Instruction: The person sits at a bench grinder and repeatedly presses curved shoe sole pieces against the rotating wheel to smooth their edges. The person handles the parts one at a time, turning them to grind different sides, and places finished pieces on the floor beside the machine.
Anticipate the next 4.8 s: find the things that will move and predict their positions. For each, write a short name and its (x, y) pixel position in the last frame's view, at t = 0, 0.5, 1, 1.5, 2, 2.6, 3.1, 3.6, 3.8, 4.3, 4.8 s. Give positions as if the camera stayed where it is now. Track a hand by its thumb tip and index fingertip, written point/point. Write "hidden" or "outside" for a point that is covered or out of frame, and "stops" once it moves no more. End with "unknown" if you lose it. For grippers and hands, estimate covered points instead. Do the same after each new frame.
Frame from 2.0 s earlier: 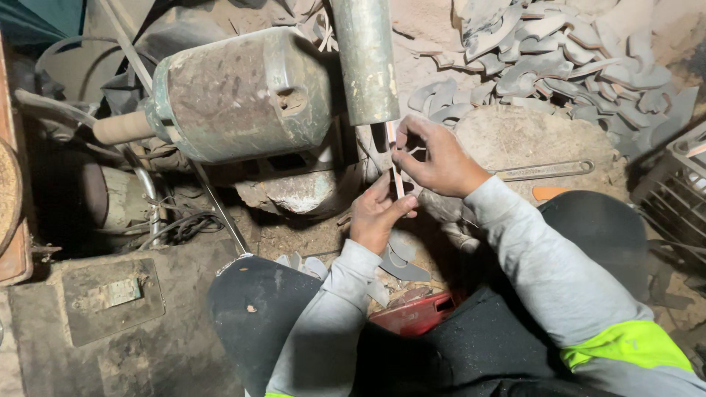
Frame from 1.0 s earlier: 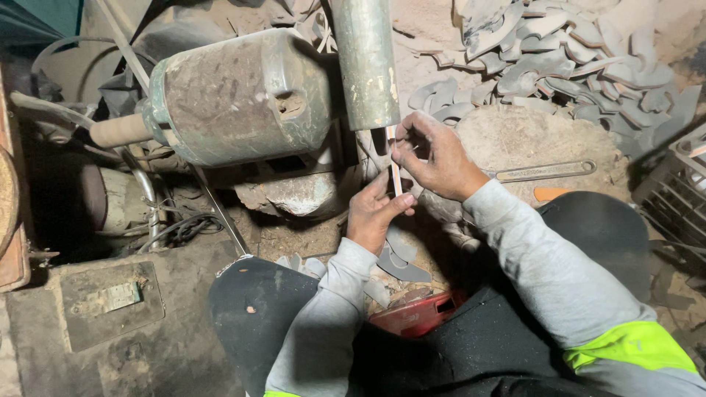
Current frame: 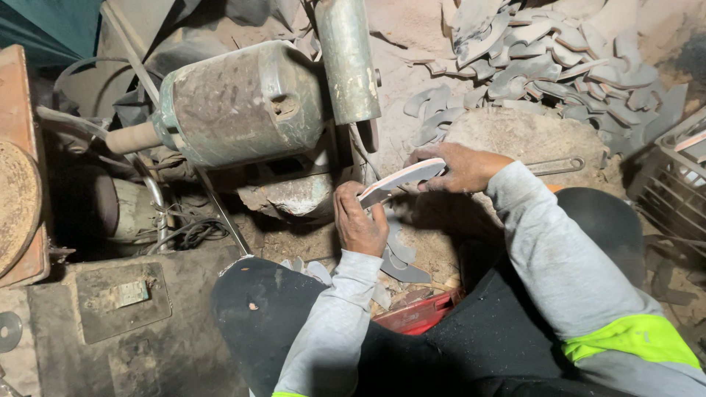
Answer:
curved gray sole piece: (399, 180) (397, 139) (380, 148) (379, 151) (403, 182) (173, 315) hidden hidden hidden hidden hidden
curved gray sole piece with tan underside: hidden hidden hidden hidden hidden hidden (388, 221) (375, 195) (369, 184) (411, 169) (397, 145)
left hand: (372, 197)/(360, 185) (410, 185)/(393, 156) (396, 173)/(393, 153) (394, 174)/(390, 152) (394, 220)/(375, 180) (230, 329)/(185, 330) (246, 382)/(229, 377) (336, 223)/(329, 195) (372, 213)/(361, 190) (404, 204)/(405, 195) (398, 177)/(403, 173)
right hand: (425, 192)/(410, 170) (401, 151)/(401, 132) (384, 142)/(386, 124) (382, 143)/(384, 125) (406, 205)/(403, 189) (422, 245)/(421, 232) (384, 236)/(382, 219) (372, 195)/(371, 195) (359, 189)/(359, 181) (394, 134)/(404, 134) (387, 117)/(387, 114)

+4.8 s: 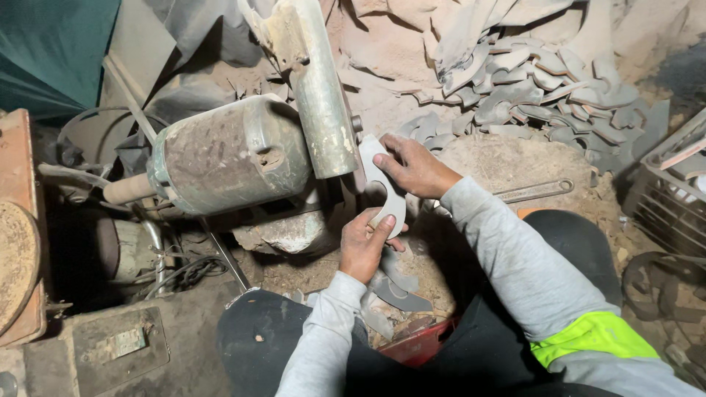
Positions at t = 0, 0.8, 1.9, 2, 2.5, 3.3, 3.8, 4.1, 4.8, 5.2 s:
curved gray sole piece with tan underside: (388, 185) (389, 186) (395, 178) (393, 178) (391, 176) (387, 178) (388, 175) (404, 179) (415, 199) (389, 192)
left hand: (392, 218)/(397, 212) (389, 217)/(397, 215) (450, 208)/(453, 221) (450, 207)/(452, 221) (446, 202)/(452, 205) (390, 207)/(396, 204) (389, 200)/(396, 196) (434, 204)/(439, 199) (438, 223)/(409, 205) (411, 206)/(422, 200)
right hand: (376, 160)/(377, 155) (374, 154)/(381, 147) (381, 168)/(382, 158) (380, 168)/(381, 156) (375, 158)/(378, 144) (373, 148)/(372, 145) (371, 142)/(374, 140) (374, 153)/(380, 148) (394, 167)/(406, 155) (379, 162)/(384, 158)

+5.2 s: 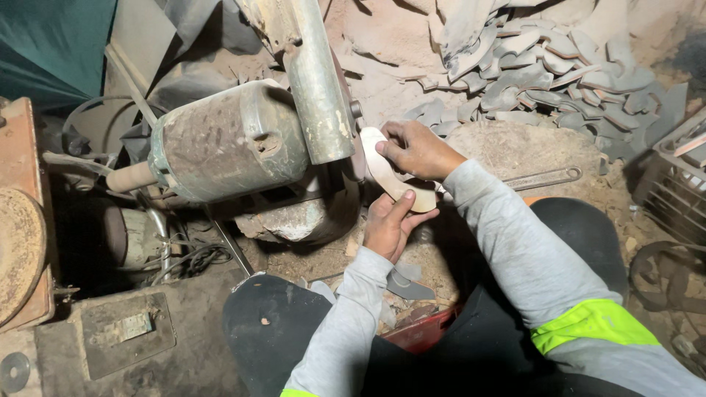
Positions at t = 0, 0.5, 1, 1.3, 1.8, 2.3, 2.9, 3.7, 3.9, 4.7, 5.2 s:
curved gray sole piece with tan underside: (387, 179) (384, 166) (398, 196) (385, 178) (383, 174) (411, 219) (412, 239) (388, 177) (383, 170) (399, 200) (394, 217)
left hand: (409, 192)/(421, 187) (402, 179)/(412, 177) (423, 216)/(427, 203) (408, 192)/(418, 188) (403, 193)/(414, 188) (427, 246)/(431, 234) (419, 265)/(422, 246) (408, 194)/(419, 190) (401, 186)/(414, 186) (404, 235)/(400, 232) (393, 207)/(399, 222)
right hand: (378, 147)/(383, 144) (372, 131)/(379, 127) (393, 169)/(406, 172) (374, 149)/(377, 142) (368, 143)/(373, 124) (416, 209)/(423, 187) (425, 232)/(422, 221) (383, 155)/(388, 154) (378, 149)/(382, 147) (408, 206)/(406, 202) (403, 218)/(388, 190)

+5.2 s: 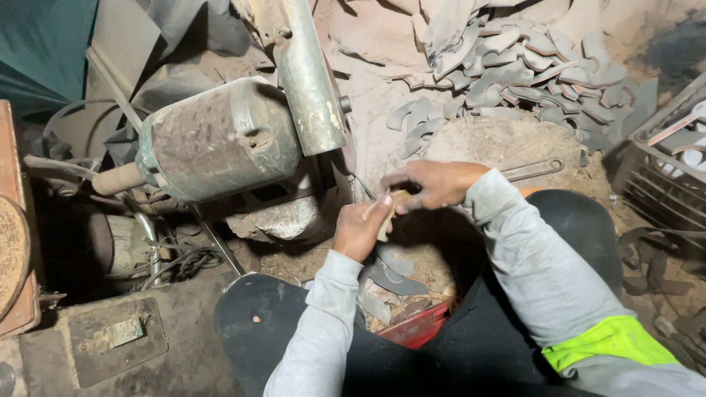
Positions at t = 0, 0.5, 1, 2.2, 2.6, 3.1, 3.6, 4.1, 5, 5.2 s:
curved gray sole piece with tan underside: (388, 210) (402, 169) (389, 158) (393, 164) (406, 178) (387, 176) (389, 120) (387, 131) (363, 136) (360, 131)
left hand: (387, 199)/(393, 215) (419, 199)/(429, 201) (419, 185)/(429, 193) (416, 192)/(425, 200) (413, 210)/(405, 202) (435, 196)/(436, 190) (445, 115)/(452, 99) (427, 142)/(453, 130) (385, 174)/(392, 173) (381, 166)/(388, 161)
right hand: (397, 210)/(381, 183) (387, 148)/(387, 138) (374, 138)/(376, 126) (370, 137)/(373, 133) (392, 155)/(400, 149) (382, 153)/(394, 154) (375, 141)/(383, 132) (373, 141)/(388, 136) (358, 127)/(370, 121) (354, 118)/(365, 112)

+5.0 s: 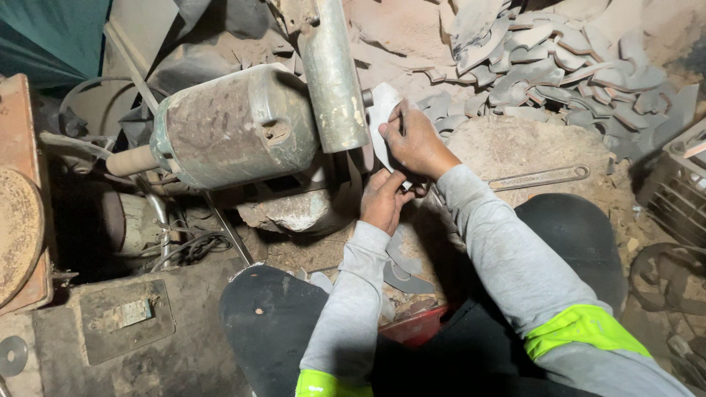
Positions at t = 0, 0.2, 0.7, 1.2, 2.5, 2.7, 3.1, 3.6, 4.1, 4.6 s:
curved gray sole piece with tan underside: (382, 132) (379, 127) (384, 154) (419, 166) (392, 171) (411, 178) (407, 183) (397, 167) (381, 146) (373, 132)
left hand: (402, 172)/(409, 172) (397, 164)/(405, 159) (429, 184)/(429, 196) (426, 206)/(425, 198) (434, 201)/(440, 200) (420, 219)/(416, 221) (396, 215)/(396, 218) (410, 205)/(398, 194) (393, 185)/(388, 174) (384, 172)/(383, 168)
right hand: (377, 123)/(390, 118) (374, 114)/(386, 108) (385, 147)/(396, 137) (429, 151)/(435, 150) (393, 166)/(398, 130) (416, 178)/(414, 136) (430, 163)/(440, 135) (395, 161)/(403, 147) (388, 160)/(389, 142) (377, 148)/(381, 126)

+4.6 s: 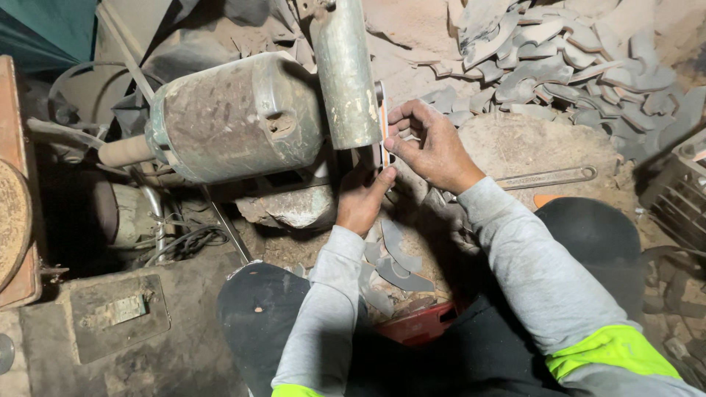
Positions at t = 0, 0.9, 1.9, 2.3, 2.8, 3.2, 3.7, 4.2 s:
curved gray sole piece with tan underside: (383, 127) (390, 180) (391, 185) (391, 169) (395, 179) (386, 140) (382, 142) (388, 184)
left hand: (392, 170)/(391, 165) (409, 221)/(395, 192) (404, 225)/(387, 191) (402, 210)/(386, 179) (390, 218)/(373, 188) (394, 187)/(386, 169) (391, 176)/(389, 163) (407, 225)/(394, 194)
right hand: (387, 144)/(391, 121) (400, 197)/(400, 181) (397, 208)/(394, 177) (397, 187)/(400, 163) (416, 193)/(398, 163) (393, 164)/(394, 142) (385, 151)/(389, 128) (400, 206)/(399, 185)

